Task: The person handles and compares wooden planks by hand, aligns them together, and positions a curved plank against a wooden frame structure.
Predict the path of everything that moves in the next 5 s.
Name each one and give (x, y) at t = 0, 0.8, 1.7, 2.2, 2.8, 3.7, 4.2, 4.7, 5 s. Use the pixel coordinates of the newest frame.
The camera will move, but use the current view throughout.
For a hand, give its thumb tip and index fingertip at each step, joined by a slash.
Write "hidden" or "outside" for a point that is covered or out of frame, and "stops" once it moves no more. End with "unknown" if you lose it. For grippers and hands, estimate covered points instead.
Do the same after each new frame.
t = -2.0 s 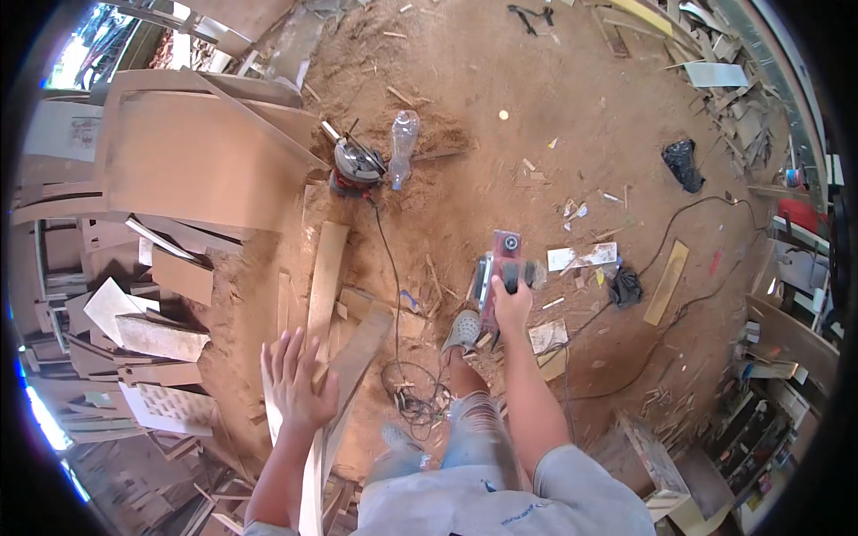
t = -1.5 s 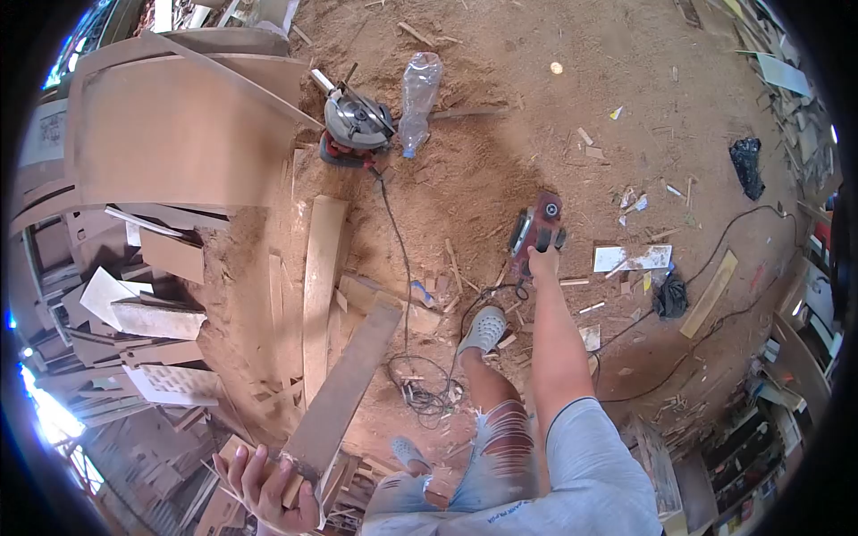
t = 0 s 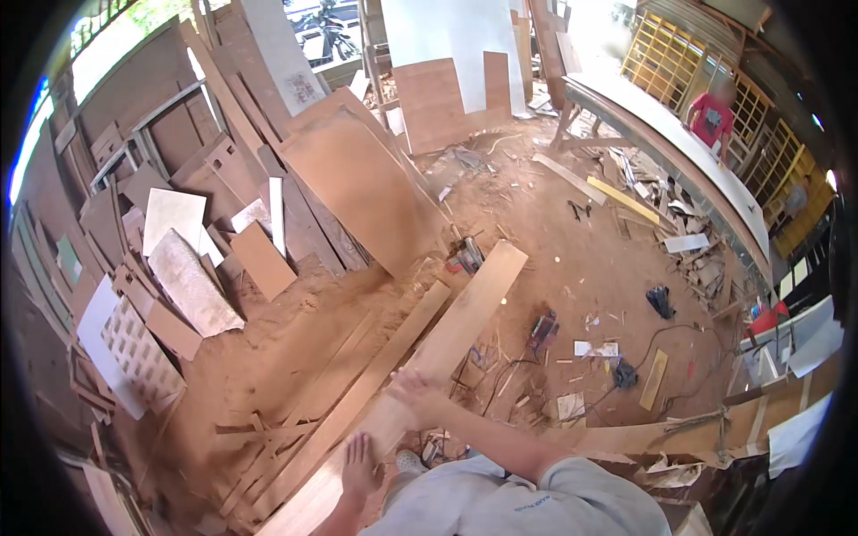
long light wooden plank: (399, 409) (387, 442) (383, 422) (372, 426) (359, 440) (363, 467) (372, 481) (362, 492) (361, 496)
left hand: (383, 467)/(363, 436) (367, 501)/(336, 471) (344, 488)/(321, 470) (307, 511)/(280, 498) (311, 511)/(288, 508) (320, 522)/(298, 515) (316, 520)/(293, 509) (286, 509)/(255, 495) (242, 508)/(215, 498)
right hand: (406, 421)/(387, 387) (413, 431)/(384, 418) (398, 429)/(381, 409) (392, 428)/(364, 399) (365, 468)/(340, 446) (378, 479)/(368, 473) (383, 489)/(371, 480) (385, 496)/(374, 481) (386, 500)/(378, 484)

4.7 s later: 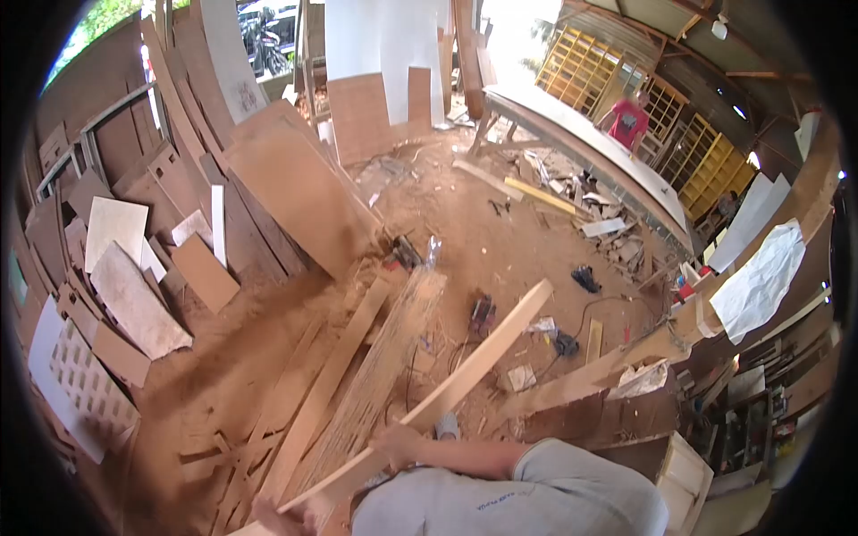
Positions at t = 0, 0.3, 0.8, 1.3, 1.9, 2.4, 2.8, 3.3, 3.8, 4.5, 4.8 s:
long light wooden plank: (375, 458) (378, 460) (376, 462) (374, 466) (380, 480) (376, 494) (371, 491) (351, 484) (368, 433) (445, 217) (450, 205)
left hand: (302, 500)/(267, 491) (260, 505)/(226, 503) (249, 502)/(221, 500) (238, 501)/(216, 496) (223, 517)/(212, 497) (224, 530)/(220, 503) (230, 532)/(232, 503) (235, 535)/(244, 506) (325, 424)/(338, 400) (460, 316)/(433, 280) (459, 359)/(441, 337)
right hand: (396, 460)/(381, 447) (396, 466)/(384, 451) (397, 467)/(386, 452) (396, 472)/(382, 449) (403, 474)/(383, 458) (397, 485)/(372, 471) (389, 473)/(369, 461) (396, 445)/(387, 437) (419, 421)/(411, 405) (520, 322)/(494, 280) (519, 303)/(504, 276)

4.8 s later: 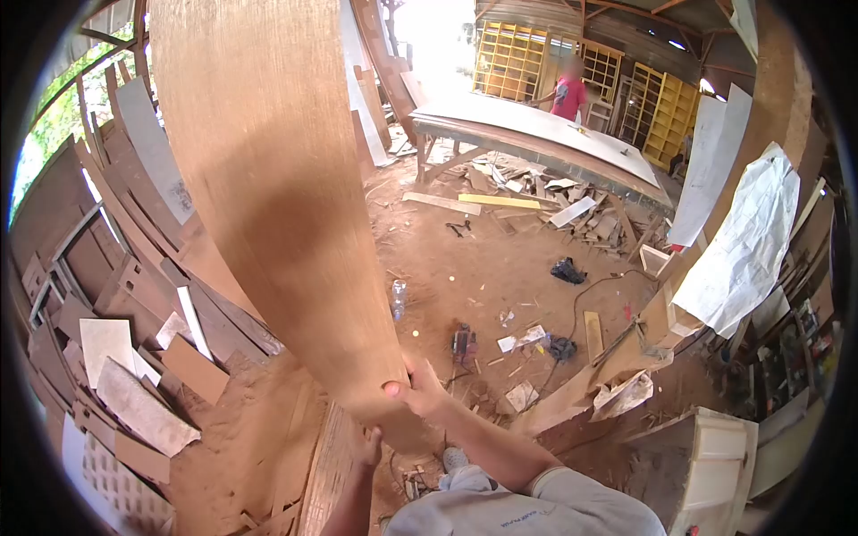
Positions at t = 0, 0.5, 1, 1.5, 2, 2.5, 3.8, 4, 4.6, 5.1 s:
long light wooden plank: (315, 288) (287, 316) (322, 319) (360, 387) (349, 508) outside (316, 482) (322, 476) (331, 457) (328, 459)
left hand: (381, 431)/(367, 408) (394, 440)/(384, 427) (367, 481)/(351, 465) (356, 513)/(339, 513) (343, 528)/outside outside (331, 534)/(277, 508) (335, 523)/(289, 500) (347, 506)/(309, 482) (345, 501)/(311, 478)
right hand: (382, 388)/(375, 354) (388, 410)/(376, 371) (368, 393)/(342, 366) (369, 393)/(355, 387) (382, 414)/(379, 404) (347, 438)/(360, 428) (327, 494)/(344, 505) (342, 491)/(358, 490) (408, 355)/(432, 330) (473, 233)/(500, 219)

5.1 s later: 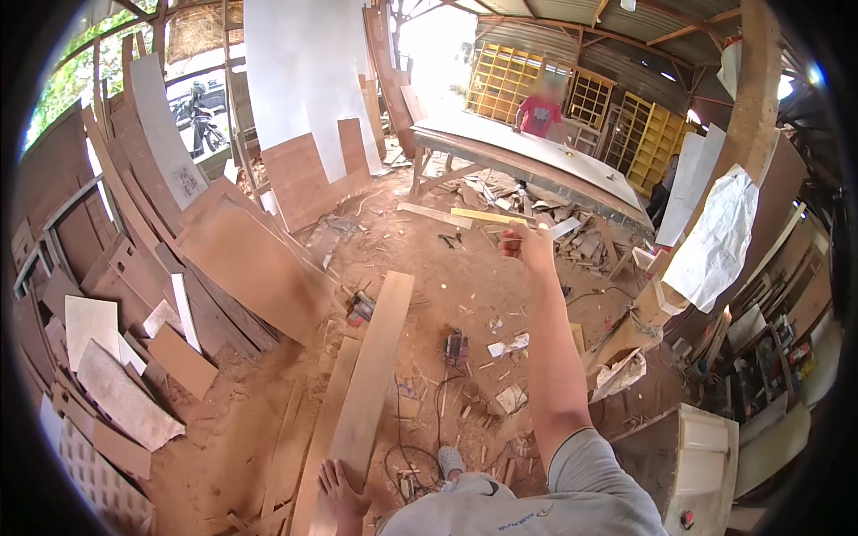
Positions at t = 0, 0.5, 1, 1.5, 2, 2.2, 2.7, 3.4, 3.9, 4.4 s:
long light wooden plank: (353, 442) (353, 438) (353, 434) (353, 434) (352, 431) (357, 416) (373, 354) (376, 347) (373, 354) (381, 328)
left hand: (369, 485)/(334, 462) (369, 489)/(337, 464) (370, 482)/(337, 460) (368, 483)/(335, 460) (374, 469)/(341, 445) (381, 443)/(350, 418) (392, 368)/(358, 352) stops
right hand: (514, 223)/(530, 216) (485, 220)/(511, 212) (561, 191)/(595, 188) (420, 191)/(458, 161) (391, 416)/(390, 399) (380, 430)/(377, 412) (392, 307)/(396, 292) (383, 301)/(392, 277) (394, 306)/(391, 276) (404, 297)/(390, 277)

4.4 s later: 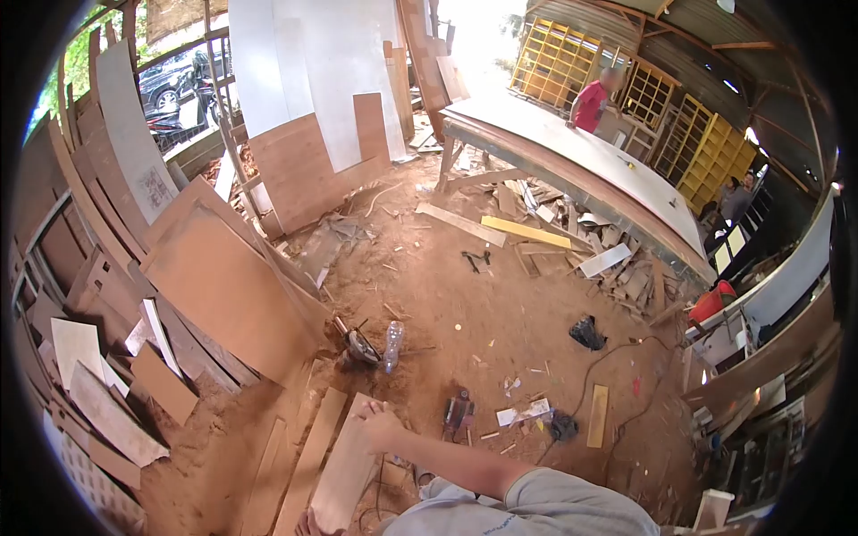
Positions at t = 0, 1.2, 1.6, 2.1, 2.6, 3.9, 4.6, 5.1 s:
long light wooden plank: (335, 493) (335, 499) (317, 531) (309, 533) (308, 469) outside outside outside
left hand: (344, 533)/(309, 510) (341, 531)/(312, 512) (339, 527)/(302, 512) (333, 465)/(322, 470) (346, 389)/(346, 402) (361, 430)/(348, 459) (357, 441)/(354, 475) (362, 439)/(361, 477)
right hand: (370, 453)/(357, 412) (354, 414)/(366, 392) (355, 410)/(367, 393) (353, 409)/(363, 391) (356, 396)/(360, 399) (372, 416)/(362, 421) (376, 419)/(354, 411) (377, 421)/(355, 413)

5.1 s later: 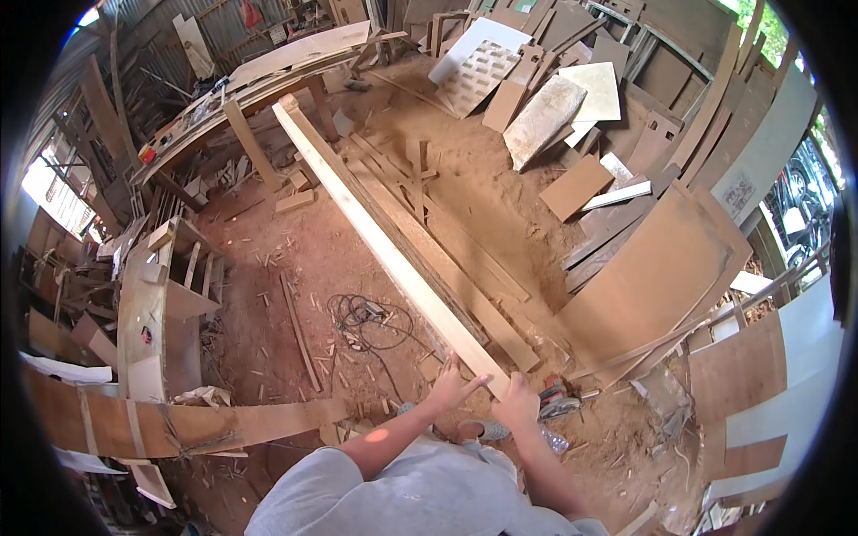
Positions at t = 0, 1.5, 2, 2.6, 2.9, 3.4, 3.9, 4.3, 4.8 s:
long light wooden plank: (386, 249) (390, 258) (409, 261) (413, 265) (404, 254) (383, 242) (371, 257) (376, 250) (388, 245)
left hand: (487, 378)/(452, 353) (464, 374)/(459, 375) (489, 359)/(478, 369) (490, 357)/(480, 370) (489, 357)/(481, 369) (480, 366)/(470, 371) (445, 392)/(452, 388) (463, 381)/(465, 381) (482, 363)/(484, 371)
right hand: (496, 400)/(514, 384) (496, 372)/(500, 388) (504, 372)/(488, 382) (522, 372)/(500, 387) (523, 381)/(496, 395) (515, 390)/(503, 392) (480, 414)/(485, 407) (490, 401)/(492, 396) (497, 396)/(526, 385)

